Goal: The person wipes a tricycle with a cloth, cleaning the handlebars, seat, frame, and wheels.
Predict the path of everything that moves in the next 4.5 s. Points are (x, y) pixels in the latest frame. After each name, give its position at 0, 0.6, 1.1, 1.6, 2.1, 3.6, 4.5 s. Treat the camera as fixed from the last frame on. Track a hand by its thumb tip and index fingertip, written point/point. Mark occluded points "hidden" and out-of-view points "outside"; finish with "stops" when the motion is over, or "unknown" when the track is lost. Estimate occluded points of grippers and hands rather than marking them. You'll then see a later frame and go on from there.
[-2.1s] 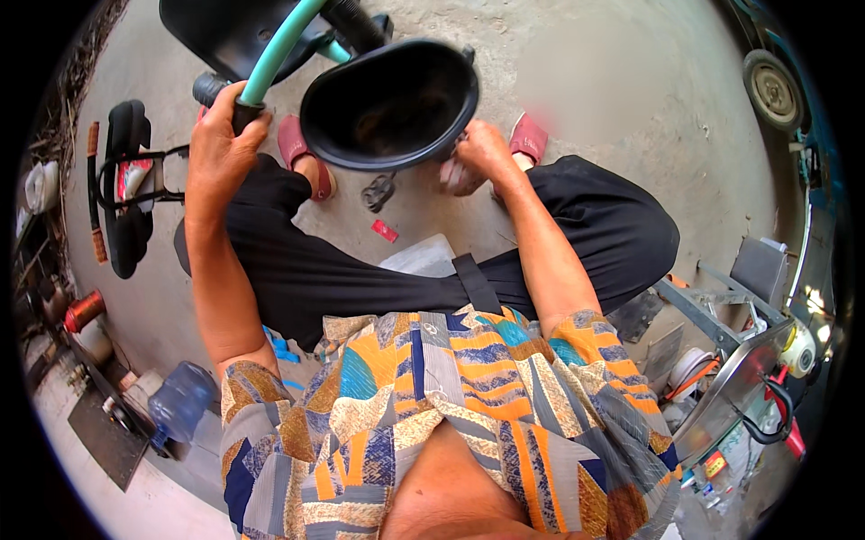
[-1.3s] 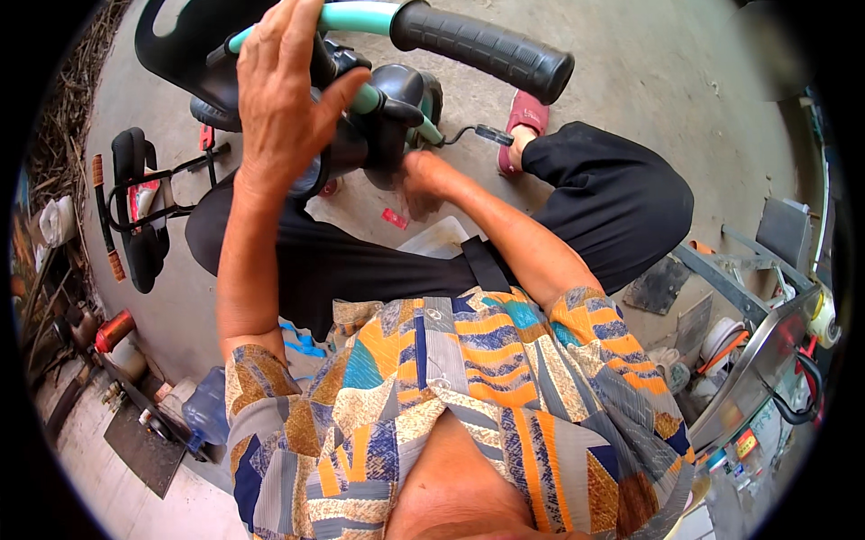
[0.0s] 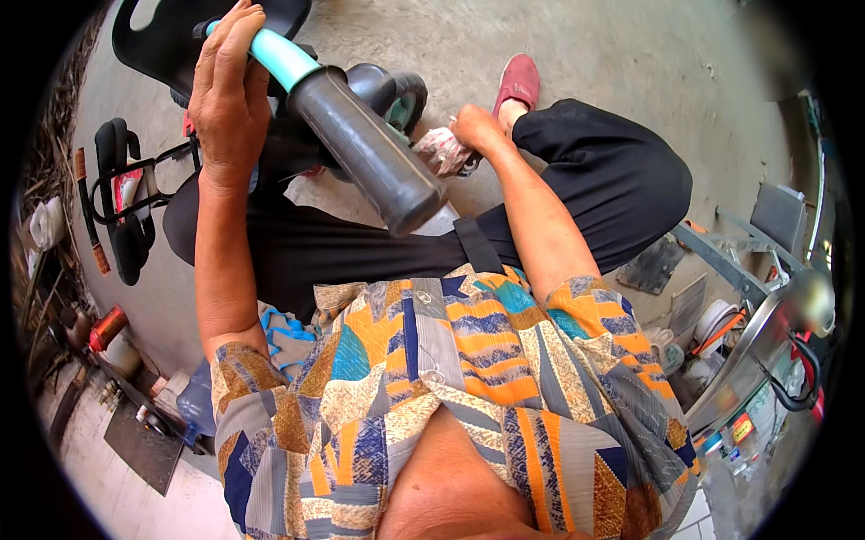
mint green and black tricycle: (291, 101) (304, 82) (304, 82) (307, 87) (307, 87) (300, 84) (300, 84)
pale cloth with red pattern: (441, 151) (421, 79) (422, 128) (437, 148) (469, 137) (424, 101) (492, 81)
left hand: (260, 50)/(272, 7) (393, 142)/(396, 130) (415, 148)/(419, 136) (475, 185)/(479, 178) (468, 170)/(474, 164) (393, 61)/(414, 49) (523, 194)/(536, 148)
right hand: (448, 120)/(460, 123) (413, 65)/(418, 73) (466, 98)/(467, 104) (465, 136)/(459, 142) (453, 104)/(449, 106) (439, 83)/(433, 88) (488, 73)/(464, 67)

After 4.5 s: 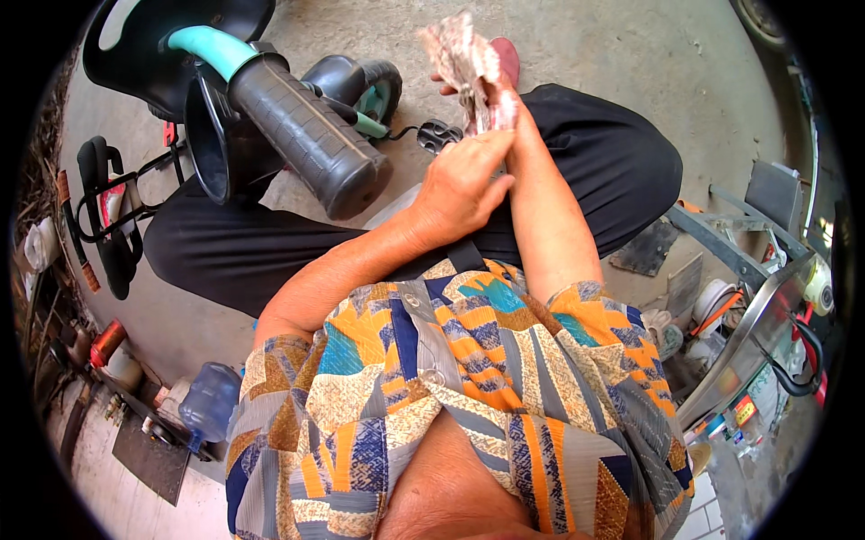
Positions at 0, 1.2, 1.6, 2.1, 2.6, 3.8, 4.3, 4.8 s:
mint green and black tricycle: (264, 92) (271, 83) (268, 88) (280, 88) (254, 97) (232, 147) (231, 149) (230, 187)
pale cloth with red pattern: (466, 67) (441, 125) (438, 134) (413, 141) (335, 31) (301, 112) (352, 127) (367, 154)
left hand: (504, 183)/(513, 134) (440, 162)/(443, 164) (434, 152)/(432, 144) (410, 170)/(341, 101) (308, 302)/(282, 269) (205, 356)/(193, 316) (215, 403)/(197, 352) (215, 442)/(190, 398)
right hand: (461, 60)/(437, 56) (436, 90)/(434, 101) (432, 98)/(443, 105) (407, 115)/(416, 115) (342, 38)/(333, 55) (312, 148)/(316, 147) (355, 147)/(360, 143) (375, 170)/(369, 168)

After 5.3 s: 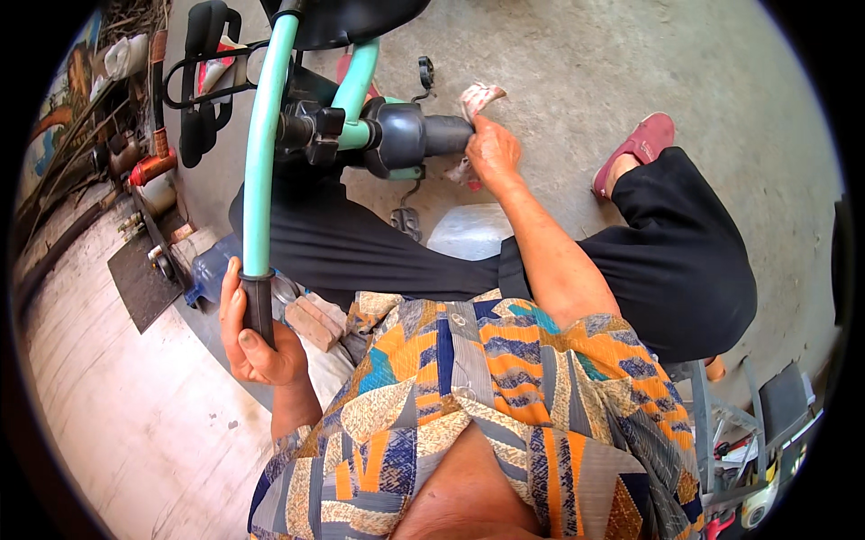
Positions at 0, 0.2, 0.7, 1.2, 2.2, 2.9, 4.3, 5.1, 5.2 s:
mint green and black tricycle: (351, 94) (355, 94) (348, 91) (349, 89) (336, 83) outside outside outside outside
pale cloth with red pattern: (476, 108) (439, 93) (462, 87) (354, 51) (378, 16) outside (735, 5) outside hidden
left hand: (242, 334)/(236, 289) (253, 318)/(246, 273) (257, 306)/(254, 256) (260, 331)/(254, 285) (284, 337)/(279, 287) (566, 254)/(667, 143) outside/(501, 2) (537, 23)/(528, 30) (531, 13)/(524, 11)
right hand: (477, 135)/(474, 126) (440, 124)/(434, 118) (466, 111)/(463, 101) (388, 97)/(362, 81) (418, 57)/(397, 42) (525, 12)/outside unknown

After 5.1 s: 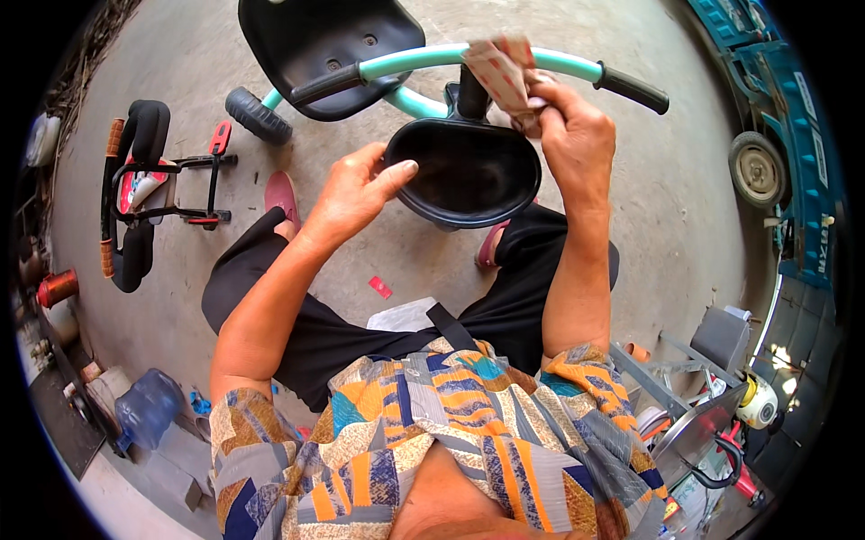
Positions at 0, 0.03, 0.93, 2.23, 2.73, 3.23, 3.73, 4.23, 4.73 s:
mint green and black tricycle: (426, 107) (424, 106) (417, 106) (421, 118) (424, 127) (413, 119) (417, 129) (417, 126) (432, 153)
pale cloth with red pattern: (504, 81) (499, 70) (398, 141) (373, 155) (378, 97) (283, 50) (276, 63) (263, 75) (269, 118)
left hand: (414, 165)/(406, 169) (411, 160)/(403, 155) (377, 142)/(390, 134) (386, 131)/(380, 101) (372, 125)/(384, 98) (256, 20)/(263, 14) (258, 38)/(255, 24) (245, 53)/(234, 42) (250, 69)/(255, 57)
right hand: (540, 112)/(533, 101) (540, 108)/(533, 94) (431, 204)/(397, 143) (477, 211)/(443, 179) (482, 228)/(447, 193) (486, 232)/(458, 206) (493, 244)/(461, 216) (517, 208)/(488, 180) (513, 190)/(507, 162)

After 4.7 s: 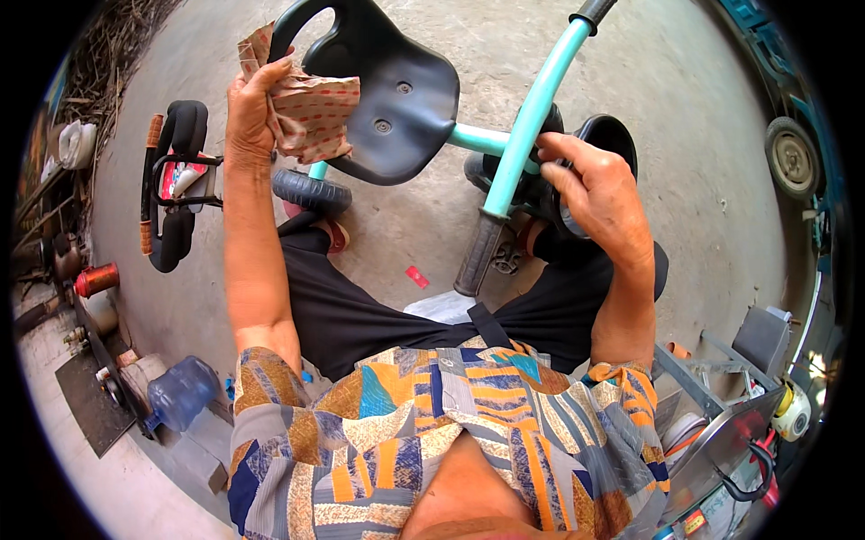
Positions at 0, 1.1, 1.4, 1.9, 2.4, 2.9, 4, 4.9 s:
mint green and black tricycle: (470, 138) (484, 86) (511, 85) (489, 96) (472, 99) (472, 99) (496, 103) (500, 100)
pale cloth with red pattern: (308, 108) (344, 104) (375, 94) (364, 130) (364, 126) (431, 157) (470, 127) (441, 123)
left hand: (287, 62)/(290, 52) (310, 62)/(305, 61) (332, 54)/(331, 57) (320, 97)/(332, 90) (290, 108)/(292, 96) (306, 121)/(324, 128) (328, 68)/(343, 78) (322, 69)/(343, 80)
right hand: (551, 171)/(544, 144) (545, 106)/(551, 64) (561, 81)/(558, 48) (515, 96)/(520, 58) (439, 105)/(434, 103) (478, 98)/(469, 96) (439, 179)/(442, 171) (425, 182)/(420, 177)

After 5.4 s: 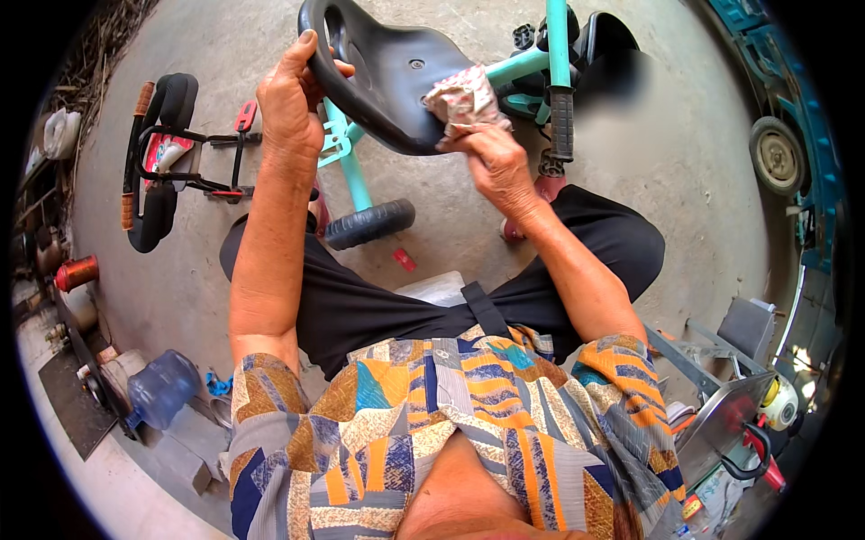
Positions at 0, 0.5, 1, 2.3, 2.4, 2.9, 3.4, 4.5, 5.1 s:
mint green and black tricycle: (492, 76) (484, 75) (482, 73) (511, 68) (517, 68) (537, 77) (523, 79) (509, 86) (515, 82)
pale cloth with red pattern: (464, 103) (366, 52) (374, 37) (450, 10) (448, 10) (504, 48) (445, 31) (531, 65) (476, 114)
left hand: (306, 38)/(326, 48) (297, 37)/(323, 46) (300, 49)/(332, 50) (358, 42)/(377, 50) (356, 43)/(375, 50) (355, 33)/(378, 48) (373, 33)/(391, 45) (372, 34)/(388, 45) (339, 46)/(360, 52)
right hand: (467, 151)/(451, 145) (379, 98)/(367, 88) (379, 63)/(370, 50) (446, 35)/(439, 29) (445, 38)/(439, 32) (481, 69)/(483, 69) (439, 58)/(430, 47) (502, 89)/(501, 83) (464, 88)/(446, 89)

